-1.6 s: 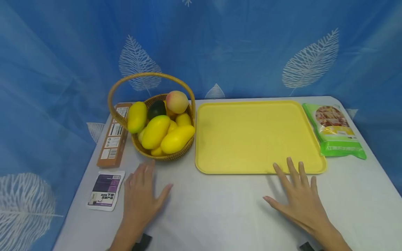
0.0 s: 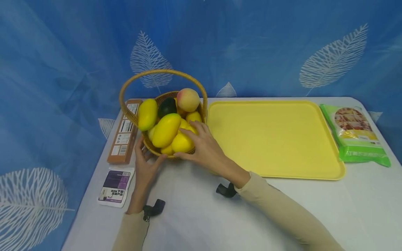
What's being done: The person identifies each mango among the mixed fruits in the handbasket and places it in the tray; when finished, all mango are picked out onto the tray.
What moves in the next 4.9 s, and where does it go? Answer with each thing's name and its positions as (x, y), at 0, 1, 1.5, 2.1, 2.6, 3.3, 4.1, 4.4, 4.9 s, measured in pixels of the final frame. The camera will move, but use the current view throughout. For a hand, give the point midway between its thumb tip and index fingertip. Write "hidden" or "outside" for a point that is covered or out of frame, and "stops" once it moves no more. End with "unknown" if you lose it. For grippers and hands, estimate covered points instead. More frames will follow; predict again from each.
yellow mango: (184, 141) (198, 140) (220, 132) (226, 124) (223, 121) stops
right hand: (178, 142) (194, 145) (218, 137) (223, 125) (220, 122) (222, 121) (223, 121) (225, 122) (223, 136)

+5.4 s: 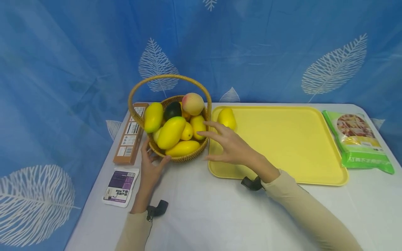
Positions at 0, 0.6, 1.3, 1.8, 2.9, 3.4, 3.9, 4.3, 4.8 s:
yellow mango: (171, 132) (171, 132) (171, 132) (170, 133) (172, 138) (179, 135) (205, 132) (238, 122) (246, 124)
right hand: (202, 148) (185, 147) (172, 140) (165, 139) (166, 143) (175, 140) (202, 137) (235, 126) (245, 126)

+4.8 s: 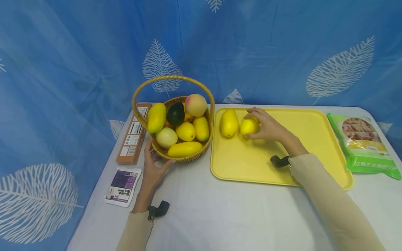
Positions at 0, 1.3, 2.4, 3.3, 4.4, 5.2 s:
right hand: (248, 128) (246, 124) (209, 143) (183, 156) (182, 153) (186, 148)

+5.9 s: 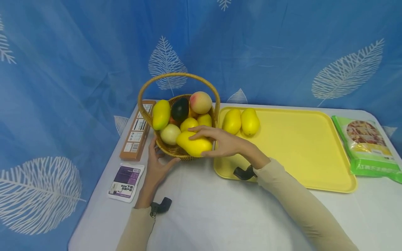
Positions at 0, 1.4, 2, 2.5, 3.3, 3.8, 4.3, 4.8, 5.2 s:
yellow mango: (195, 144) (234, 150) (235, 153) (232, 154) stops
right hand: (196, 148) (234, 158) (234, 160) (233, 161) (235, 158) (220, 147) (194, 137) (184, 132) (185, 135)

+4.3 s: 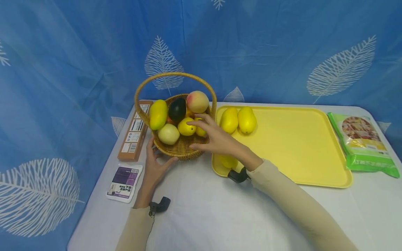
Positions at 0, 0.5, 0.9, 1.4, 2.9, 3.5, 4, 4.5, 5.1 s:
yellow mango: (187, 127) (187, 127) (187, 128) (187, 129) (206, 131) (223, 132) (250, 141) (253, 147) (251, 148)
right hand: (190, 135) (181, 131) (182, 134) (184, 133) (205, 140) (224, 140) (252, 149) (254, 155) (253, 155)

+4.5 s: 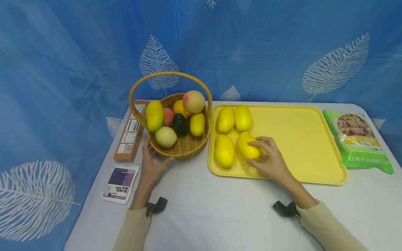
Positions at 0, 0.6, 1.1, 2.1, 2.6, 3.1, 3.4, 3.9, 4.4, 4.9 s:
yellow mango: (248, 146) (246, 147) (247, 147) (242, 140) stops
yellow mango: (197, 124) (197, 124) (197, 124) (197, 124) (197, 124) (197, 124) (197, 124) (190, 127) (191, 133) (187, 134)
right hand: (250, 153) (249, 154) (250, 155) (221, 141) (189, 139) (184, 136) (183, 136) (186, 136) (189, 138) (188, 140)

